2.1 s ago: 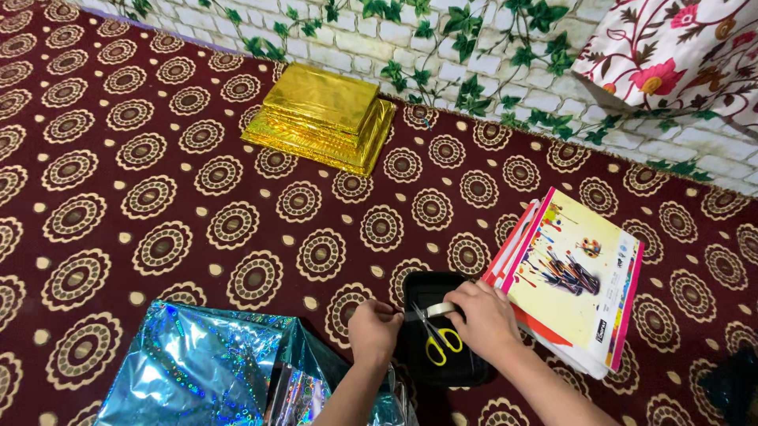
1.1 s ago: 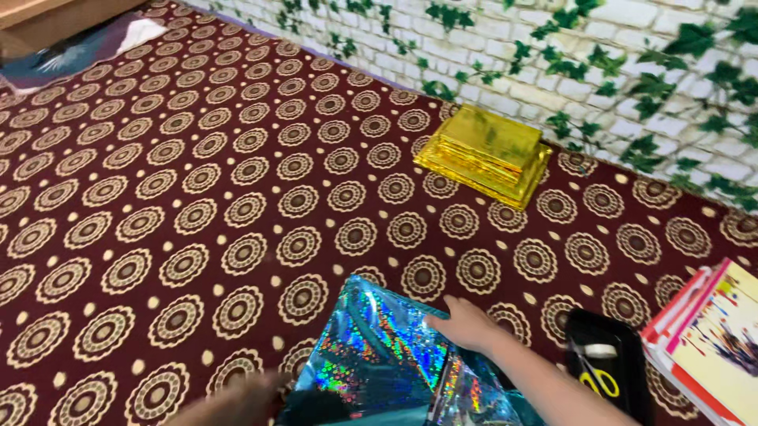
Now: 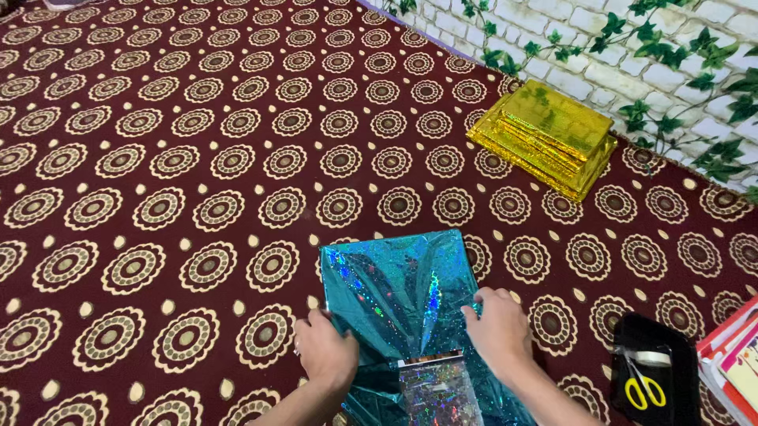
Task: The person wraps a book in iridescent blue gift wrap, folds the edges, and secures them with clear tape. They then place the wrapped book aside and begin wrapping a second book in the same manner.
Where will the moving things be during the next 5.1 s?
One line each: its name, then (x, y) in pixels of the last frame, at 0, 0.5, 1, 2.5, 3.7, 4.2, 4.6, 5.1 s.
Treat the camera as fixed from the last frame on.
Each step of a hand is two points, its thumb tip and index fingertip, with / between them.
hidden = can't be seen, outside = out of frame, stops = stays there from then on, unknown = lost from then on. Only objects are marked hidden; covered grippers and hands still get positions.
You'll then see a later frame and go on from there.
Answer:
left hand: (349, 333)/(325, 318) (356, 321)/(321, 332) (351, 322)/(345, 331) (352, 316)/(360, 316) (364, 314)/(343, 322) (367, 313)/(363, 319) (372, 319)/(360, 315) (353, 288)/(340, 293)
right hand: (466, 309)/(478, 303) (442, 318)/(469, 328) (435, 306)/(458, 323) (434, 298)/(441, 311) (435, 322)/(442, 324) (435, 320)/(440, 323) (421, 318)/(423, 288) (419, 339)/(416, 302)

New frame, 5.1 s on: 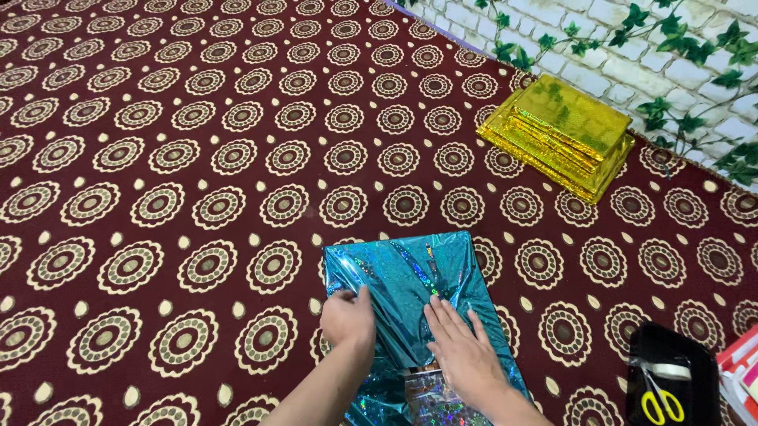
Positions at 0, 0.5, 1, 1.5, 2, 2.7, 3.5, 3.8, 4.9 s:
left hand: (364, 290)/(350, 295) (363, 294)/(358, 308) (385, 292)/(373, 257) (392, 318)/(367, 288) (354, 279)/(342, 287) (366, 296)/(369, 311) (397, 335)/(379, 286) (390, 363)/(395, 316) (319, 349)/(328, 324)
right hand: (430, 346)/(428, 307) (431, 346)/(430, 307) (427, 298)/(440, 257) (434, 310)/(447, 290) (459, 273)/(469, 276) (443, 301)/(444, 310) (425, 315)/(448, 271) (450, 319)/(457, 279) (492, 356)/(512, 339)

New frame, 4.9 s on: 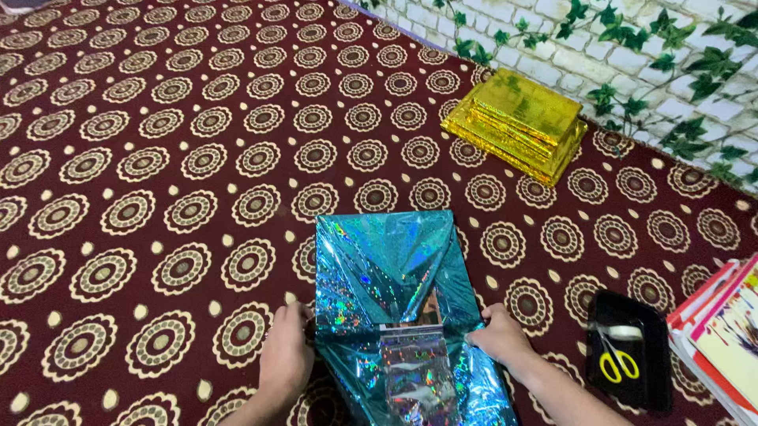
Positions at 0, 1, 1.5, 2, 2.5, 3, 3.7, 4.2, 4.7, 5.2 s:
book in iridescent blue gift wrap: (388, 290) (395, 289) (396, 284) (394, 285) (392, 287) (396, 288) (391, 286) (391, 288) (394, 272) (394, 272)
left hand: (298, 345)/(306, 320) (326, 379)/(350, 358) (338, 373)/(365, 351) (373, 370)/(386, 350) (309, 334)/(321, 300) (339, 338)/(338, 341) (345, 375)/(362, 353) (362, 384)/(396, 339) (375, 343)/(379, 314) (387, 383)/(390, 327)
right hand: (467, 335)/(486, 318) (494, 360)/(475, 351) (480, 362)/(453, 352) (472, 362)/(454, 362) (462, 324)/(453, 318) (419, 350)/(421, 348) (424, 336)/(430, 330) (464, 325)/(481, 316) (390, 361)/(429, 336) (433, 402)/(447, 381)

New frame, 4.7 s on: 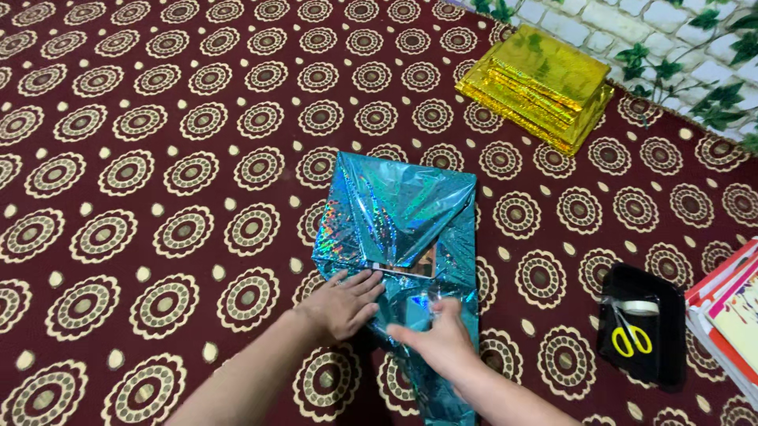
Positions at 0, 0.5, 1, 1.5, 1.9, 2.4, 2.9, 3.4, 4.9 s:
book in iridescent blue gift wrap: (400, 239) (400, 239) (392, 243) (396, 238) (395, 237) (394, 237) (396, 233) (396, 291) (394, 300)
left hand: (379, 308)/(384, 281) (390, 347)/(394, 294) (390, 380)/(417, 329) (405, 310)/(396, 309) (367, 292)/(362, 301) (356, 292)/(344, 290) (336, 344)/(365, 288) (358, 334)/(347, 339) (394, 298)/(384, 296)
right hand: (394, 326)/(434, 304) (435, 368)/(449, 349) (447, 320)/(457, 302) (430, 317)/(418, 295) (452, 332)/(432, 299) (429, 338)/(414, 295) (430, 314)/(409, 288) (443, 350)/(433, 345) (425, 312)/(428, 310)

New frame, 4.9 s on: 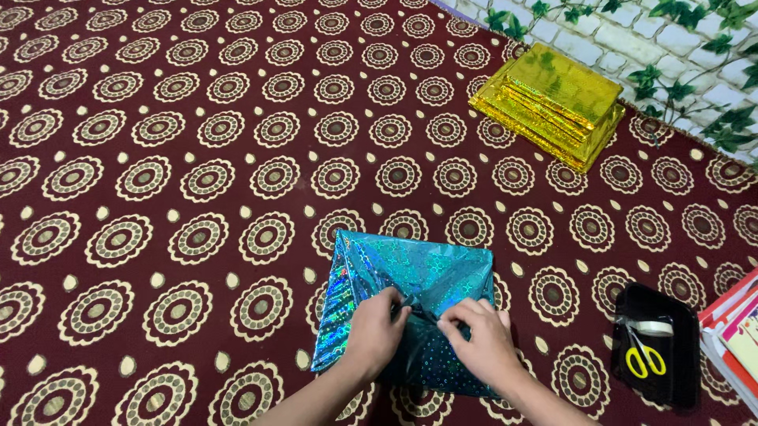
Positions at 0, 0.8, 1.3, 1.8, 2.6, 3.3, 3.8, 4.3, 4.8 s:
left hand: (409, 309)/(398, 307) (401, 301)/(400, 299) (401, 299)/(392, 297) (400, 295)/(387, 293) (404, 291)/(394, 285) (412, 352)/(406, 315) (410, 363)/(422, 333) (375, 399)/(409, 342) (384, 390)/(412, 338)
right hand: (440, 324)/(443, 322) (416, 304)/(421, 293) (427, 316)/(426, 292) (415, 316)/(413, 290) (408, 283)/(404, 275) (423, 325)/(407, 293) (427, 273)/(431, 235) (455, 281)/(464, 276) (416, 308)/(405, 302)

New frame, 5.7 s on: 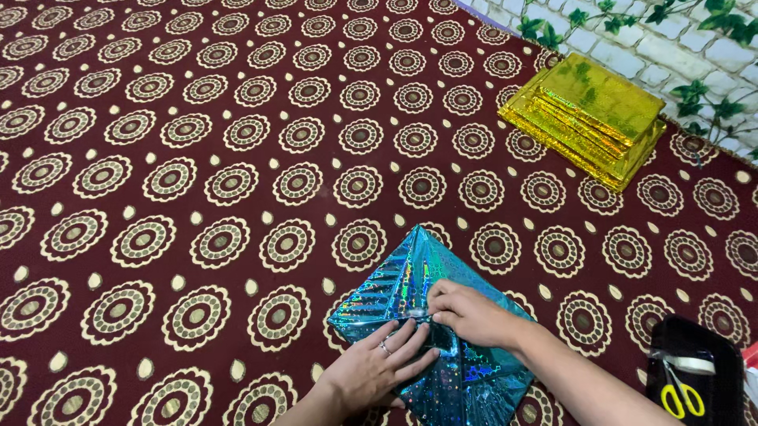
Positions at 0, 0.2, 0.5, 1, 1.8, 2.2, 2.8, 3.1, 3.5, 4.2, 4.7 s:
left hand: (405, 411)/(439, 351) (404, 411)/(439, 352) (406, 414)/(437, 345) (416, 419)/(429, 336) (448, 413)/(433, 328) (448, 421)/(430, 329) (457, 420)/(434, 335) (458, 406)/(434, 327) (450, 398)/(430, 328) (452, 400)/(431, 329) (463, 403)/(445, 324)
right hand: (433, 318)/(434, 317) (433, 317)/(430, 316) (434, 317)/(425, 313) (434, 317)/(431, 318) (438, 309)/(440, 310) (439, 323)/(450, 312) (510, 291)/(510, 284) (676, 354)/(668, 326) (652, 378)/(659, 353) (663, 361)/(657, 343) (656, 364)/(649, 360)

